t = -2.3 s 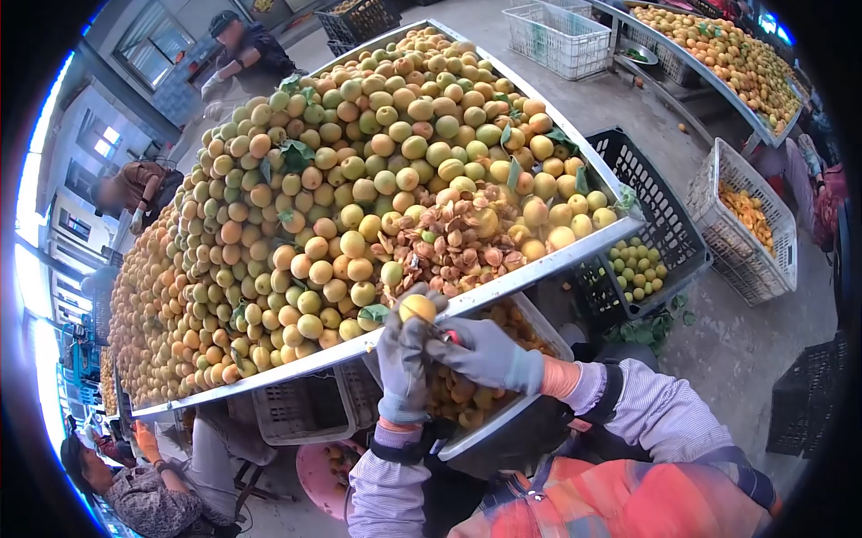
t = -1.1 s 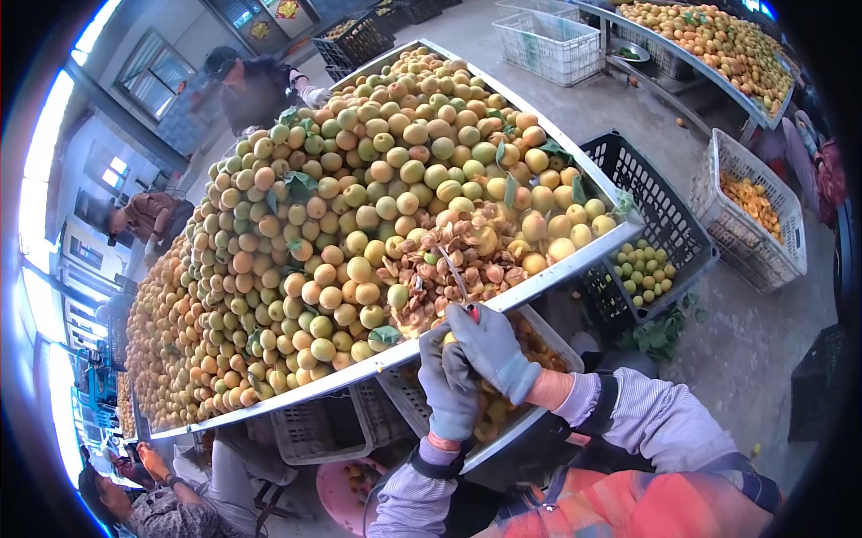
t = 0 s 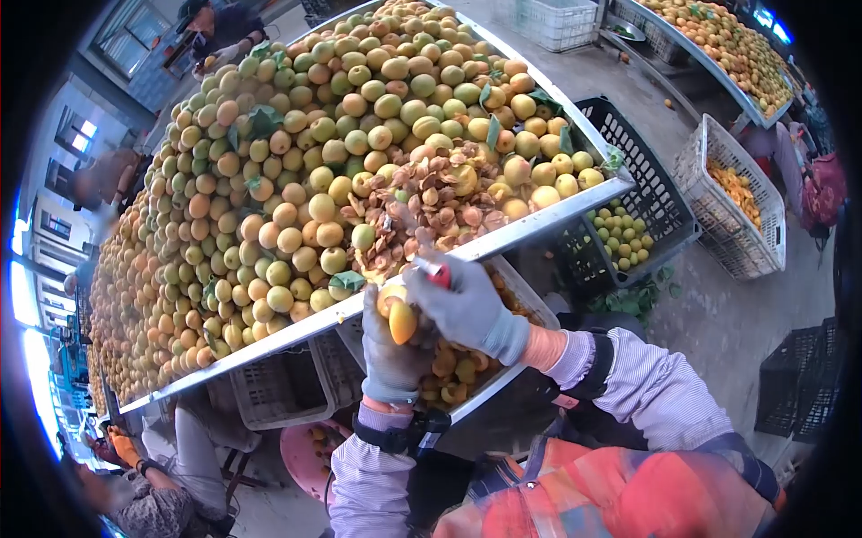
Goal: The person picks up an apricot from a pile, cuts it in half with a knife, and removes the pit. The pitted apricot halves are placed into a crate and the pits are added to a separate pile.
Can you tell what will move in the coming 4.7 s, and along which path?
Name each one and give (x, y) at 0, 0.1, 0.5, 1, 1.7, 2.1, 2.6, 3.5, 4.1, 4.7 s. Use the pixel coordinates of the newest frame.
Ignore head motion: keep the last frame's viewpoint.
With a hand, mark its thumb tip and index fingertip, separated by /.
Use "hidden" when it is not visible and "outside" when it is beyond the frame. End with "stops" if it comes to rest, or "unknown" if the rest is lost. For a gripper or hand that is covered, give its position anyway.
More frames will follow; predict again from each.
red-handled knife: (428, 266) (427, 276) (475, 212) (467, 199) (452, 214) (462, 218) (403, 296) (452, 196) (464, 188) (426, 242)
yellow-orange apricot: (397, 311) (397, 316) (416, 308) (419, 308) (425, 319) (423, 317) (387, 300) (435, 316) hidden hidden
pale yellow-orange apricot: (290, 239) (290, 239) (290, 239) (290, 239) (290, 239) (290, 239) (290, 239) (290, 239) (272, 227) (269, 235)
left hand: (428, 315)/(388, 281) (390, 299)/(397, 281) (376, 296)/(400, 280) (397, 294)/(432, 293) (401, 303)/(424, 305) (394, 297)/(431, 313) (362, 286)/(393, 299) (429, 313)/(421, 297) (297, 244)/(282, 224) (262, 244)/(260, 224)
right hand: (406, 277)/(409, 287) (407, 281)/(410, 287) (440, 219)/(431, 235) (439, 192)/(419, 228) (417, 211)/(413, 242) (436, 204)/(430, 235) (384, 310)/(384, 286) (427, 212)/(436, 195) (439, 199)/(435, 197) (408, 251)/(408, 255)

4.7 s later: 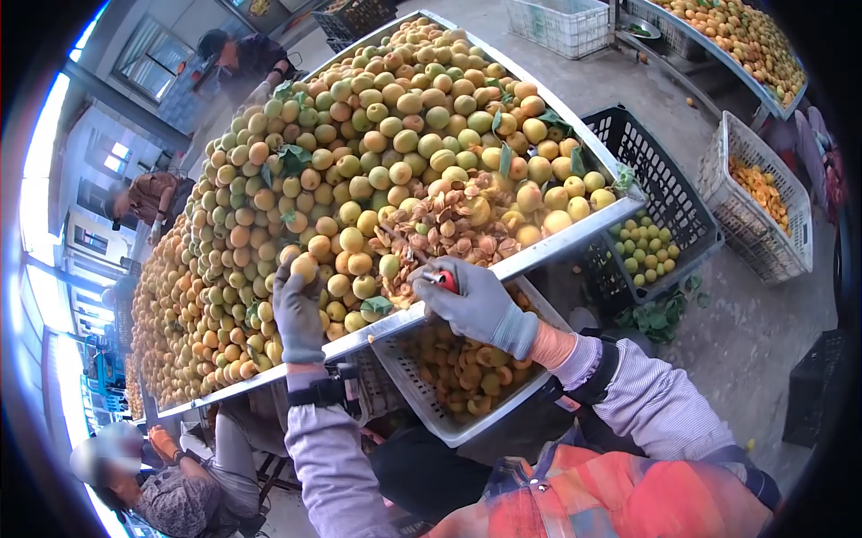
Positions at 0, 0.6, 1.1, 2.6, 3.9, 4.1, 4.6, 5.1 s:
red-handled knife: (436, 276) (421, 301) (420, 321) (425, 321) (422, 332) stops
pale yellow-orange apricot: (304, 268) (373, 298) (379, 307) (385, 307) (394, 316) (400, 316) stops
left hand: (298, 276)/(295, 257) (356, 317)/(364, 283) (365, 323)/(377, 290) (386, 324)/(383, 286) (379, 320)/(400, 296) (379, 319)/(413, 298) (392, 320)/(418, 303) (384, 320)/(415, 304)
right hand: (419, 285)/(422, 286) (412, 316)/(427, 334) (408, 334)/(427, 348) (412, 335)/(431, 348) (408, 345)/(424, 352) (411, 345)/(430, 350) (414, 345)/(428, 348) (410, 348)/(423, 346)

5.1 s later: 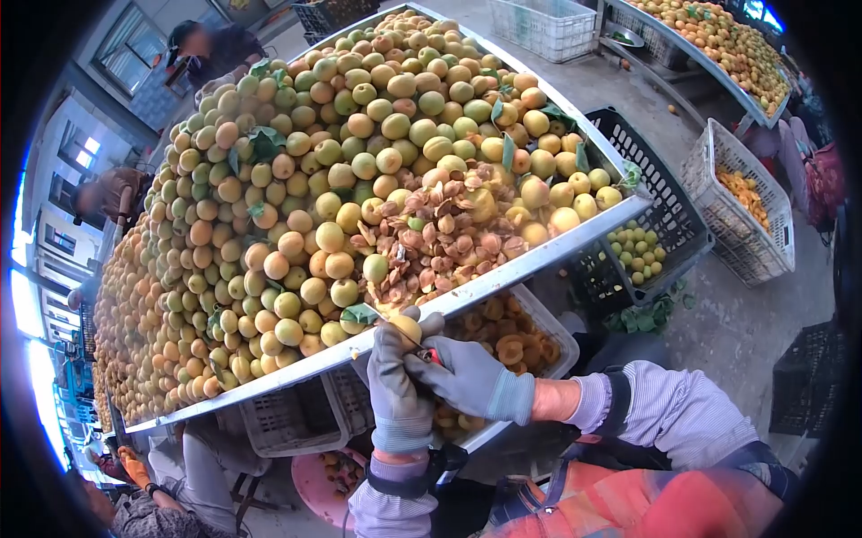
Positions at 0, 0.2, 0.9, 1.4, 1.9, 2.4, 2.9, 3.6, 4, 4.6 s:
red-handled knife: (419, 348) (419, 349) (416, 343) (445, 286) (445, 295) (432, 306) (448, 314) (487, 251) (437, 324) (429, 329)
pale yellow-orange apricot: (403, 331) (403, 331) (394, 327) (421, 337) (426, 335) (380, 342) (360, 342) (448, 355) (409, 350) (405, 336)
left hand: (380, 333)/(411, 313) (380, 333)/(413, 312) (387, 334)/(408, 314) (444, 352)/(401, 308) (450, 349)/(420, 316) (345, 335)/(386, 323) (323, 330)/(377, 309) (472, 359)/(454, 327) (378, 335)/(413, 322) (389, 347)/(380, 322)
right hand: (409, 367)/(421, 362) (410, 363)/(421, 358) (403, 364)/(416, 364) (428, 300)/(423, 315) (420, 303)/(420, 325) (404, 323)/(412, 349) (420, 337)/(428, 344) (453, 259)/(439, 294) (407, 349)/(430, 328) (415, 355)/(425, 323)

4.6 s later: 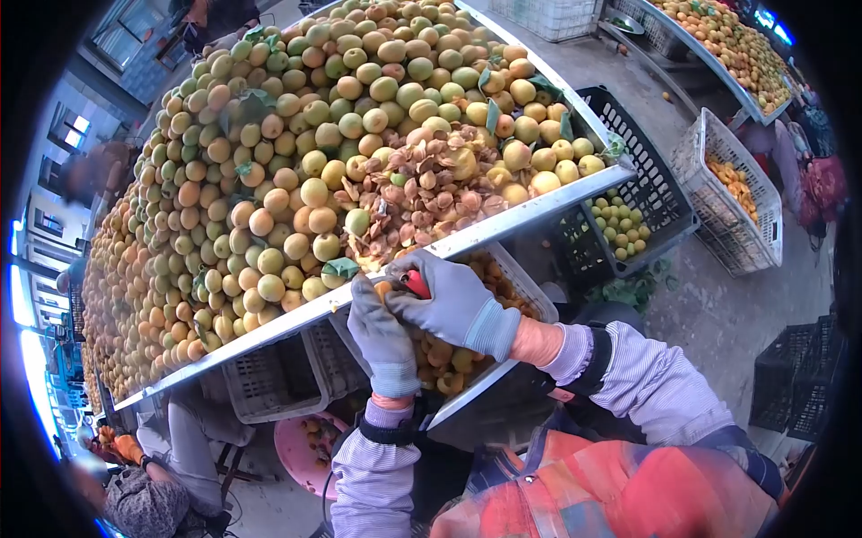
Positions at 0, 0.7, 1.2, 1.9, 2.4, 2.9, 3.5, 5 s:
red-handled knife: (407, 280) (399, 275) (406, 261) (433, 209) (457, 171) (443, 186) (418, 213) (436, 248)
golden orange apricot: (322, 221) (322, 221) (322, 221) (322, 221) (322, 221) (322, 221) (287, 221) (417, 277)
left hand: (368, 298)/(360, 275) (354, 285)/(385, 272) (394, 291)/(388, 277) (364, 274)/(413, 272) (431, 307)/(419, 285) (307, 235)/(297, 203) (288, 234)/(282, 209) (432, 293)/(419, 250)
right hand: (392, 304)/(403, 274) (412, 292)/(403, 258) (416, 274)/(412, 246) (430, 231)/(429, 202) (439, 183)/(452, 174) (419, 198)/(429, 208) (406, 224)/(412, 240) (430, 262)/(424, 236)

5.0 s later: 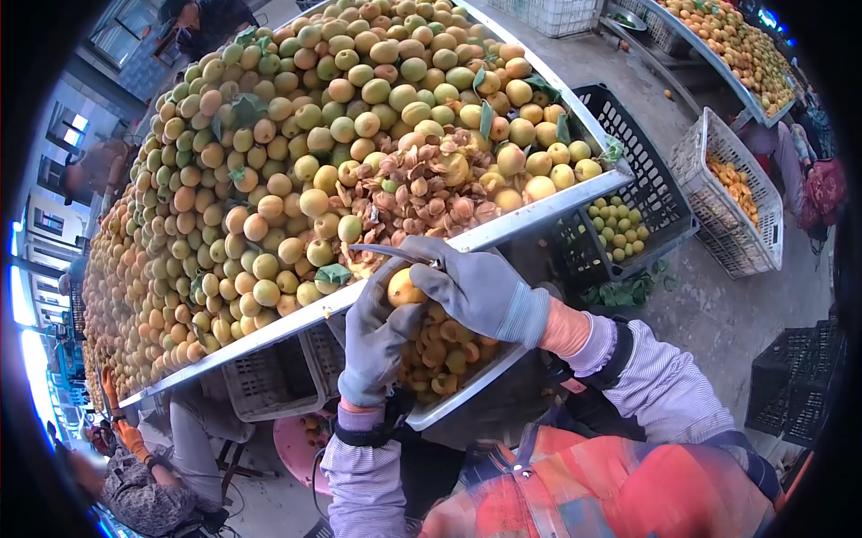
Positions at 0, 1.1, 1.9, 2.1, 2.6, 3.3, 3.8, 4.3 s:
red-handled knife: (424, 261) (426, 247) (418, 284) (414, 283) (411, 287) (399, 295) (438, 244) (425, 256)
golden orange apricot: (405, 289) (365, 273) (379, 281) (376, 280) (378, 279) (372, 283) (367, 285) (400, 297)
left hand: (420, 306)/(408, 260) (373, 289)/(357, 247) (367, 281)/(383, 253) (358, 291)/(381, 249) (369, 283)/(373, 251) (364, 285)/(378, 264) (378, 291)/(356, 256) (380, 295)/(380, 263)
right hand: (418, 276)/(413, 247) (429, 259)/(416, 270) (413, 303)/(417, 283) (409, 303)/(414, 288) (403, 306)/(405, 285) (389, 311)/(394, 311) (412, 269)/(405, 266) (402, 269)/(405, 289)

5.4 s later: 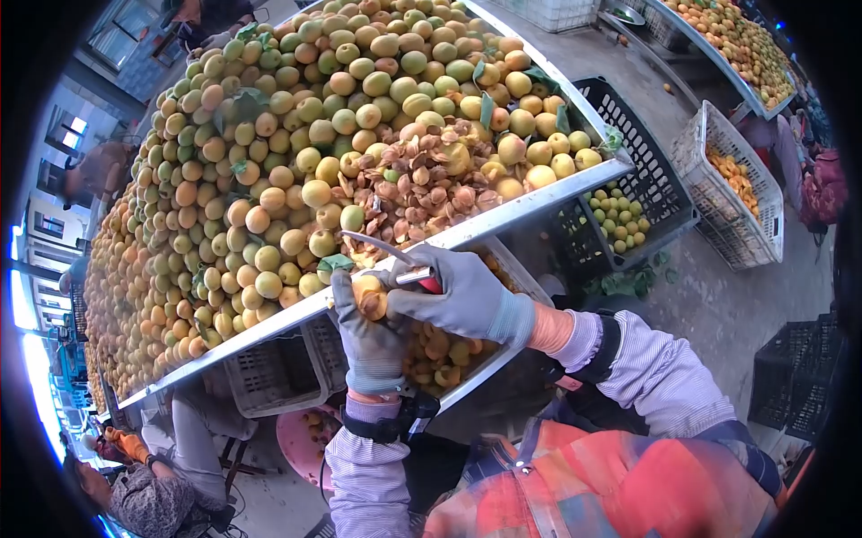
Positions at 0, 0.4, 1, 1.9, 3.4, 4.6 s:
red-handled knife: (415, 268) (402, 292) (438, 225) (439, 219) (413, 279) (413, 282)
golden orange apricot: (370, 296) (377, 290) (409, 299) hidden hidden hidden
yellow-green apricot: (317, 194) (317, 194) (317, 194) (310, 193) (366, 271) (366, 276)
left hand: (332, 277)/(380, 278) (399, 294)/(371, 266) (394, 282)/(419, 282) (325, 195)/(301, 176) (338, 282)/(370, 239) (354, 283)/(381, 243)
right hand: (396, 302)/(395, 281) (393, 309)/(383, 271) (422, 236)/(427, 213) (416, 234)/(420, 239) (401, 300)/(401, 274) (399, 306)/(402, 298)

